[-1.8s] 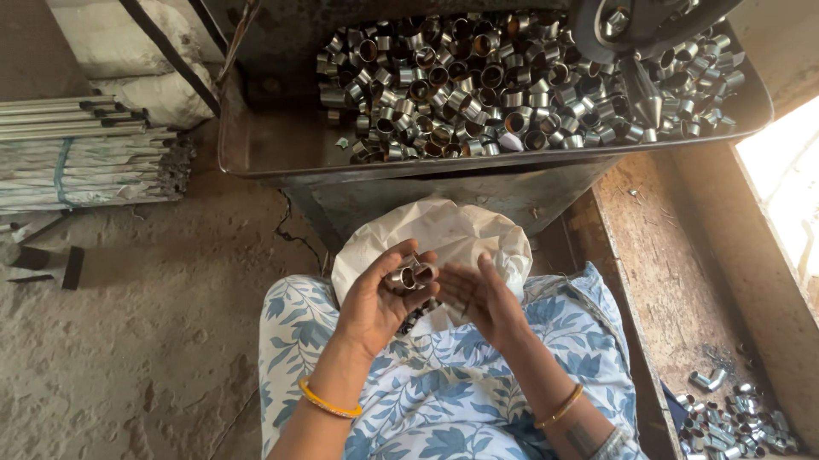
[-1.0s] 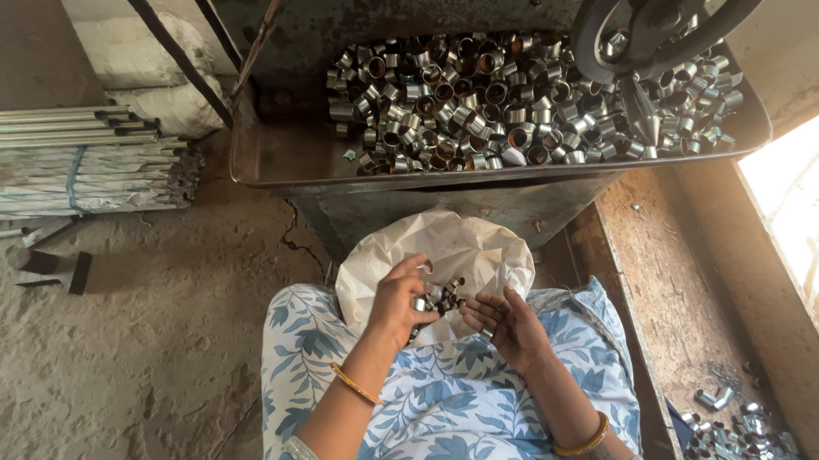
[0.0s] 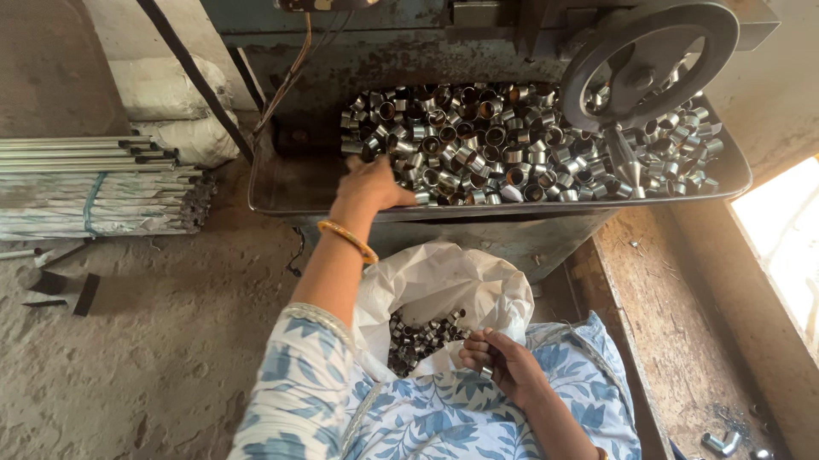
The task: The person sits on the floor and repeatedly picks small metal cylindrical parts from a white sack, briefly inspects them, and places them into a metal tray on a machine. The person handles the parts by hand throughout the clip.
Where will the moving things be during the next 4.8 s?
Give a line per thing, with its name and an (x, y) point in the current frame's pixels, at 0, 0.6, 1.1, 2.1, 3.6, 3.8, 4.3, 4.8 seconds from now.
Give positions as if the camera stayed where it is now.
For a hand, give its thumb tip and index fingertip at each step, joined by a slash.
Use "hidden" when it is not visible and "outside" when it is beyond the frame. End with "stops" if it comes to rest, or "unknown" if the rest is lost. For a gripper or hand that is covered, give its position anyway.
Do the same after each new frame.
handful of steel rings: (377, 172) (357, 176) (359, 168) (455, 332) (420, 330) (441, 342) (479, 365) (490, 362)
left hand: (420, 201)/(378, 167) (376, 201)/(363, 177) (364, 176)/(364, 147) (437, 342)/(463, 319) (410, 313)/(425, 302) (434, 318)/(447, 314) (412, 202)/(376, 180) (384, 189)/(385, 178)
right hand: (487, 329)/(478, 338) (484, 335)/(476, 342) (495, 317)/(475, 330) (496, 310)/(458, 318) (495, 313)/(458, 326) (478, 315)/(447, 336) (485, 334)/(470, 345) (490, 331)/(476, 341)

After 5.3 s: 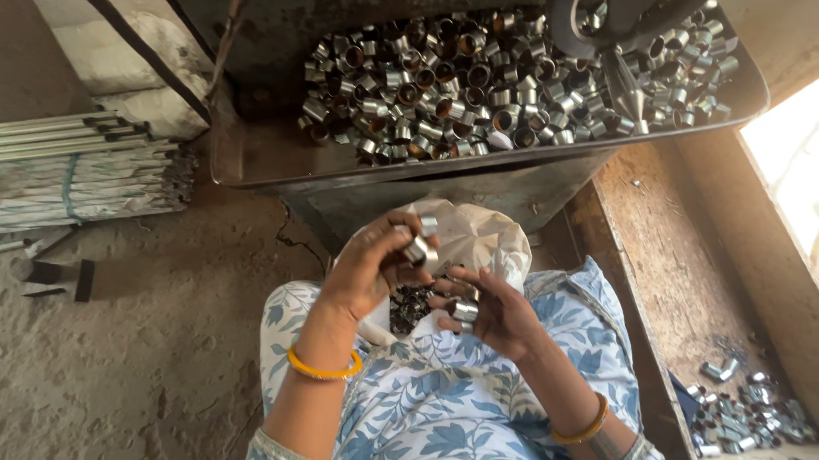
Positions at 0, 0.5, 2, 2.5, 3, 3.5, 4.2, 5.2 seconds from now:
handful of steel rings: (463, 310) (456, 317) (438, 315) (480, 325) (480, 328) (480, 330) (484, 323) (456, 312)
handful of steel rings: (417, 244) (441, 287) (434, 305) hidden hidden hidden hidden hidden
handful of steel rings: hidden hidden hidden hidden hidden (352, 119) (309, 125) (456, 286)
left hand: (403, 231)/(416, 225) (446, 300)/(444, 291) (434, 305)/(437, 282) (341, 113)/(321, 81) (593, 262)/(592, 224) (395, 135)/(356, 85) (311, 115)/(302, 88) (447, 291)/(439, 273)
right hand: (486, 268)/(450, 273) (485, 269)/(448, 268) (444, 276)/(425, 294) (477, 300)/(462, 308) (473, 304)/(461, 306) (476, 306)/(461, 315) (481, 299)/(466, 308) (480, 274)/(452, 267)

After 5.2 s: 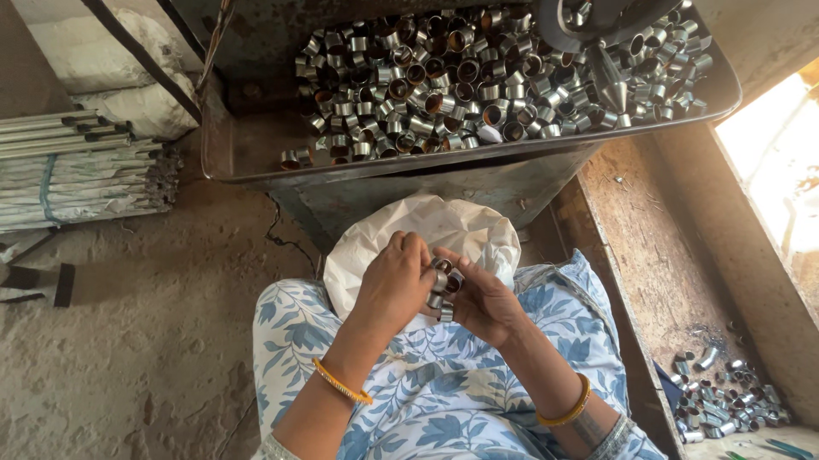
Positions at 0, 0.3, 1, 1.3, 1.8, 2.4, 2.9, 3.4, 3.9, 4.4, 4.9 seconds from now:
handful of steel rings: (442, 296) (437, 298) (409, 289) hidden hidden hidden hidden hidden hidden hidden hidden
handful of steel rings: hidden hidden hidden (325, 126) (295, 107) (404, 247) (419, 270) hidden hidden hidden hidden
handful of steel rings: hidden hidden hidden hidden hidden hidden hidden hidden (342, 122) (339, 116) (388, 157)
left hand: (431, 276)/(423, 259) (415, 265)/(424, 265) (370, 151)/(322, 83) (356, 163)/(335, 119) (306, 101)/(294, 81) (386, 230)/(416, 217) (387, 241)/(421, 244) (366, 110)/(318, 74) (380, 147)/(346, 111) (350, 138)/(347, 105) (406, 171)/(403, 146)
right hand: (464, 258)/(437, 253) (437, 273)/(426, 265) (397, 298)/(399, 283) (411, 296)/(412, 290) (432, 258)/(412, 275) (451, 216)/(419, 223) (443, 232)/(422, 232) (449, 236)/(445, 218) (452, 252)/(442, 245) (461, 261)/(448, 259) (482, 228)/(437, 237)

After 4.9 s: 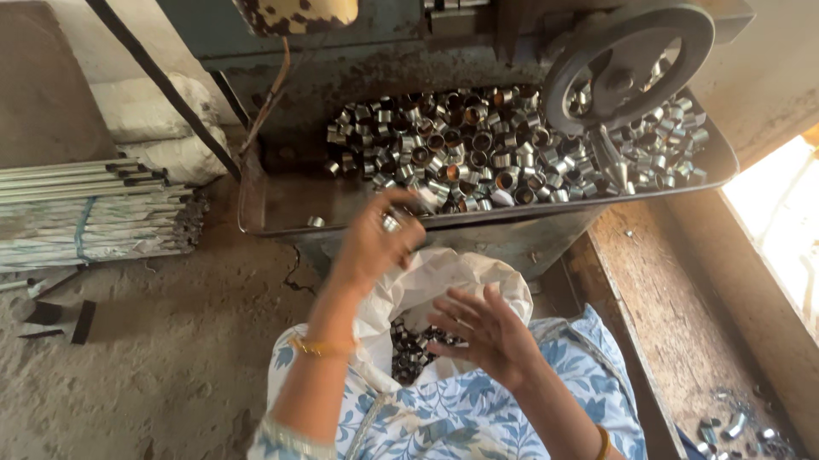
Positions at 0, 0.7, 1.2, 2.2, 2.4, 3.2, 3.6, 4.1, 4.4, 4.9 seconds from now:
handful of steel rings: (403, 220) (471, 327) (463, 324) (473, 340) (478, 341) (485, 341) (489, 343) (497, 345) stops
handful of steel rings: hidden hidden hidden hidden hidden (366, 184) (354, 165) (357, 182) (380, 196) (415, 278)
left hand: (420, 233)/(417, 210) (453, 312)/(470, 304) (426, 291)/(436, 279) (337, 194)/(324, 188) (351, 186)/(301, 181) (406, 214)/(375, 182) (370, 166)/(362, 156) (335, 166)/(350, 169) (347, 187)/(371, 186) (397, 261)/(407, 256)
right hand: (491, 287)/(447, 293) (499, 290)/(472, 304) (491, 290)/(452, 294) (474, 312)/(450, 317) (482, 319)/(461, 328) (491, 314)/(468, 319) (491, 316)/(471, 322) (500, 318)/(479, 323) stops

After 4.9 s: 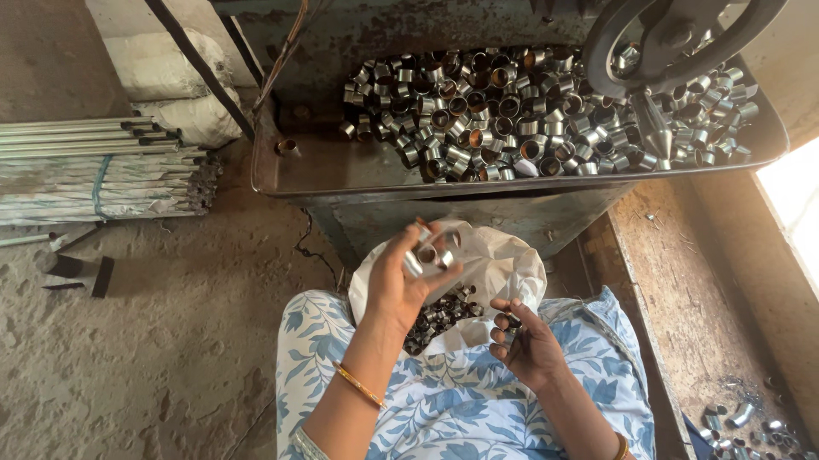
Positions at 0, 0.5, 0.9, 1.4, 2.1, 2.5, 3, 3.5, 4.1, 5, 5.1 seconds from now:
handful of steel rings: (511, 326) (498, 336) (499, 331) (497, 334) (496, 335) (499, 337) (498, 330) (494, 313) stops
handful of steel rings: (433, 252) (486, 320) hidden hidden hidden hidden hidden hidden hidden hidden hidden
handful of steel rings: hidden hidden hidden (397, 126) (390, 138) (386, 138) (355, 127) (471, 269) (465, 305) (453, 311) (450, 313)
left hand: (415, 233)/(426, 229) (498, 326)/(479, 309) (374, 143)/(326, 107) (423, 150)/(406, 104) (417, 170)/(385, 124) (409, 153)/(385, 116) (324, 95)/(341, 111) (466, 252)/(467, 256) (479, 299)/(484, 286) (459, 295)/(460, 289) (453, 295)/(458, 289)
right hand: (517, 303)/(496, 305) (511, 310)/(482, 307) (510, 310)/(487, 307) (504, 312)/(484, 309) (503, 316)/(484, 312) (503, 319)/(482, 315) (508, 311)/(484, 307) (525, 290)/(488, 284) (514, 289)/(491, 293) (509, 290)/(482, 290) (508, 291)/(481, 292)

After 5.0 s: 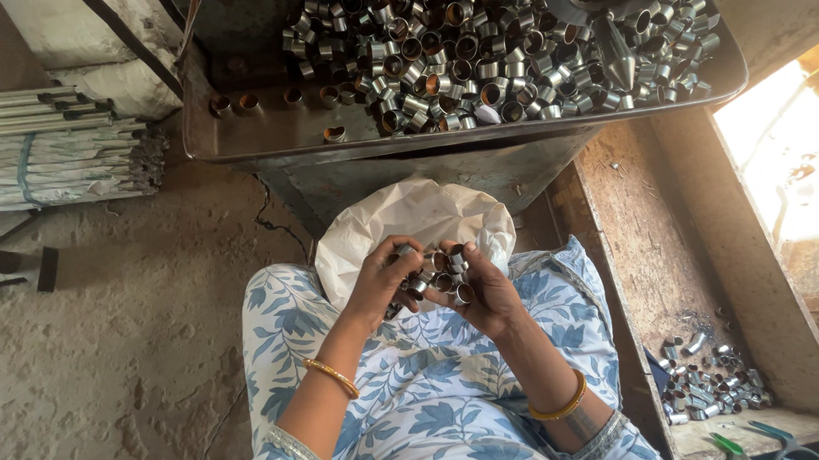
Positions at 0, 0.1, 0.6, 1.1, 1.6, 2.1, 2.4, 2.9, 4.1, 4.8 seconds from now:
handful of steel rings: (453, 275) (453, 275) (450, 281) (455, 288) (464, 295) (487, 277) (477, 263) (450, 282) hidden hidden
handful of steel rings: (415, 271) (412, 273) (405, 277) (412, 292) (431, 315) (430, 301) (408, 293) (401, 289) (406, 276) (454, 284)
left hand: (418, 254)/(420, 249) (413, 255)/(418, 249) (424, 272)/(424, 262) (418, 282)/(425, 272) (437, 304)/(449, 292) (418, 284)/(432, 280) (389, 268)/(411, 272) (386, 266)/(400, 267) (406, 257)/(413, 255) (478, 299)/(456, 255)
right hand: (470, 245)/(444, 248) (469, 246)/(442, 250) (451, 255)/(437, 254) (453, 263)/(440, 262) (458, 296)/(452, 280) (488, 255)/(471, 256) (499, 235)/(469, 247) (460, 243)/(450, 247) (472, 272)/(456, 271) (469, 261)/(447, 271)

